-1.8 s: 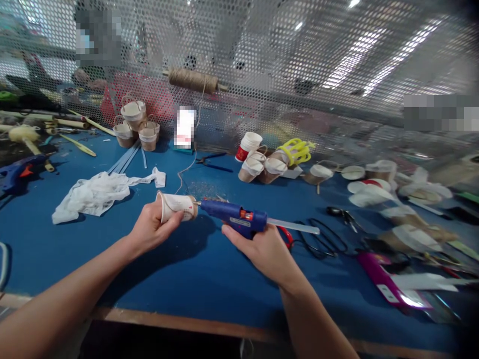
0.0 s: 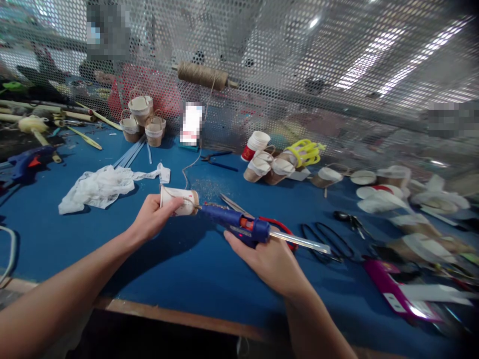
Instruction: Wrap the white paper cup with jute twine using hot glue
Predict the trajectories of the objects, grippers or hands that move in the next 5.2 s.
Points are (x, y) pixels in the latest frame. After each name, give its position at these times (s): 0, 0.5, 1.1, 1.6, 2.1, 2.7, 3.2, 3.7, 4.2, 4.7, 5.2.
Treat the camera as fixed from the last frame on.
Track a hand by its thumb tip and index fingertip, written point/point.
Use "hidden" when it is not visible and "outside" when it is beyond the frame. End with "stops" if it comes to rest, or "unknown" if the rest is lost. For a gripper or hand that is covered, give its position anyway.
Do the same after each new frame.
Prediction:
white paper cup: (180, 201) (180, 203) (183, 206) (185, 208) (183, 205) (181, 204) (181, 204) (182, 204) (184, 206) stops
left hand: (183, 199)/(187, 206) (183, 201)/(188, 209) (187, 210)/(192, 216) (189, 215)/(187, 227) (187, 208)/(193, 210) (184, 205)/(188, 213) (185, 205)/(189, 212) (185, 207)/(191, 209) (187, 213)/(187, 222) (189, 219)/(179, 233) (188, 217)/(183, 231)
right hand: (228, 235)/(223, 226) (231, 235)/(223, 224) (235, 231)/(226, 230) (230, 229)/(230, 231) (234, 236)/(229, 235) (234, 231)/(235, 241) (233, 234)/(232, 239) (234, 234)/(237, 241) (236, 236)/(233, 237) stops

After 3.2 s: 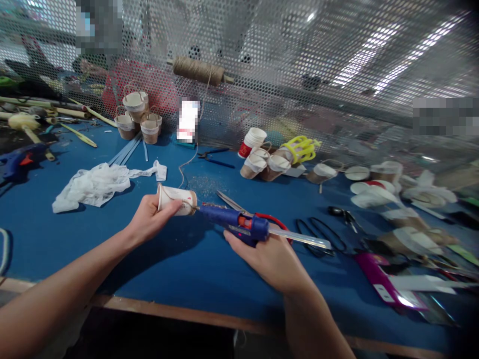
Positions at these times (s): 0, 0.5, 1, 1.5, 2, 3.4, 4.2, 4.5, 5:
white paper cup: (177, 200) (178, 201) (180, 203) (182, 208) (181, 205) (181, 206) (183, 205) (190, 216) (200, 238)
blue hot glue gun: (237, 221) (240, 220) (243, 219) (242, 218) (242, 218) (245, 218) (250, 182) (248, 190) (250, 200)
jute twine strand: (182, 171) (182, 170) (182, 170) (183, 171) (182, 170) (181, 171) (181, 171) (183, 176) (189, 187)
left hand: (181, 201)/(185, 209) (180, 204)/(187, 205) (183, 209)/(183, 219) (185, 216)/(175, 229) (184, 214)/(179, 227) (184, 213)/(178, 227) (187, 204)/(189, 212) (194, 218)/(195, 227) (199, 248)/(192, 259)
right hand: (228, 230)/(227, 235) (229, 229)/(232, 237) (231, 232)/(229, 232) (230, 228)/(232, 233) (231, 230)/(230, 232) (232, 229)/(230, 224) (244, 187)/(243, 191) (245, 186)/(245, 184) (186, 212)/(183, 209)

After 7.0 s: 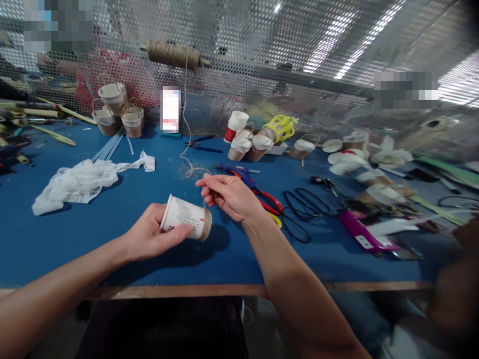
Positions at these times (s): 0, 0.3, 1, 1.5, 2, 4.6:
white paper cup: (186, 218) (187, 218) (185, 217) (170, 193) (175, 189) (170, 186)
blue hot glue gun: (241, 175) (241, 175) (241, 175) (241, 175) (241, 175) (231, 173)
jute twine strand: (192, 168) (189, 170) (186, 173) (174, 164) (175, 160) (171, 158)
left hand: (191, 227)/(189, 239) (191, 231)/(191, 241) (189, 228)/(187, 238) (176, 184)/(181, 185) (182, 200)/(190, 197) (177, 190)/(173, 204)
right hand: (202, 175)/(198, 184) (199, 178)/(195, 187) (191, 182)/(188, 193) (189, 185)/(191, 193) (194, 183)/(195, 188) (216, 191)/(211, 189)

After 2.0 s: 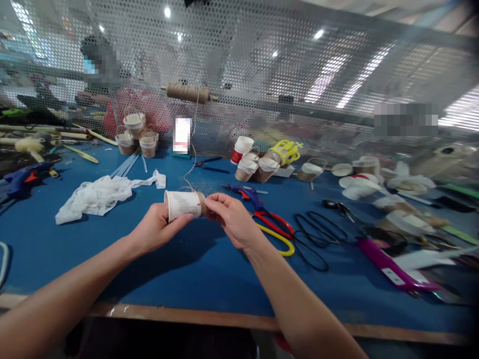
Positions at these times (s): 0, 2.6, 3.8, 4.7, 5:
blue hot glue gun: (246, 193) (239, 193) (238, 214) (236, 217) (236, 217)
left hand: (192, 216)/(198, 214) (187, 206)/(182, 220) (185, 207)/(181, 220) (185, 201)/(187, 208) (186, 198)/(189, 207)
right hand: (203, 200)/(204, 206) (224, 209)/(219, 207) (230, 230)/(213, 226) (225, 228)/(219, 226) (224, 224)/(221, 225)

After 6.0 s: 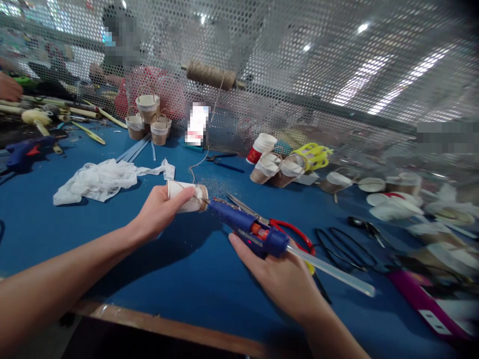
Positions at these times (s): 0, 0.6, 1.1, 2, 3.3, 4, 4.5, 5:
blue hot glue gun: (251, 226) (251, 227) (255, 224) (249, 228) (259, 225) (251, 229) (273, 215) (275, 188)
left hand: (196, 189)/(199, 198) (195, 189)/(198, 200) (196, 199)/(198, 206) (195, 187)/(200, 196) (197, 208)/(195, 217) (194, 193)/(197, 201) (193, 191)/(194, 201) (195, 196)/(193, 207)
right hand: (237, 236)/(236, 235) (238, 239)/(234, 237) (243, 242)/(230, 233) (239, 238)/(235, 237) (256, 246)/(228, 232) (240, 240)/(233, 236) (246, 227)/(243, 233) (265, 191)/(268, 203)

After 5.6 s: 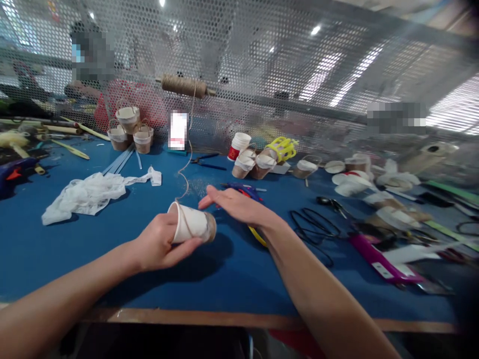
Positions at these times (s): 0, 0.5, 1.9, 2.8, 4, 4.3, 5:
white paper cup: (192, 223) (200, 241) (192, 227) (190, 222) (181, 206) (182, 206) (188, 203)
jute twine strand: (184, 181) (189, 188) (197, 186) (193, 188) (186, 177) stops
left hand: (199, 240)/(200, 245) (203, 253)/(190, 268) (198, 233)/(192, 246) (196, 233)/(182, 248) (188, 209)/(193, 206) (188, 211)/(192, 209) (193, 208)/(197, 207)
right hand: (206, 187)/(200, 209) (197, 227)/(189, 225) (206, 201)/(208, 203) (201, 203)/(203, 206) (197, 211)/(202, 213) (197, 212)/(204, 216) (215, 191)/(211, 192)

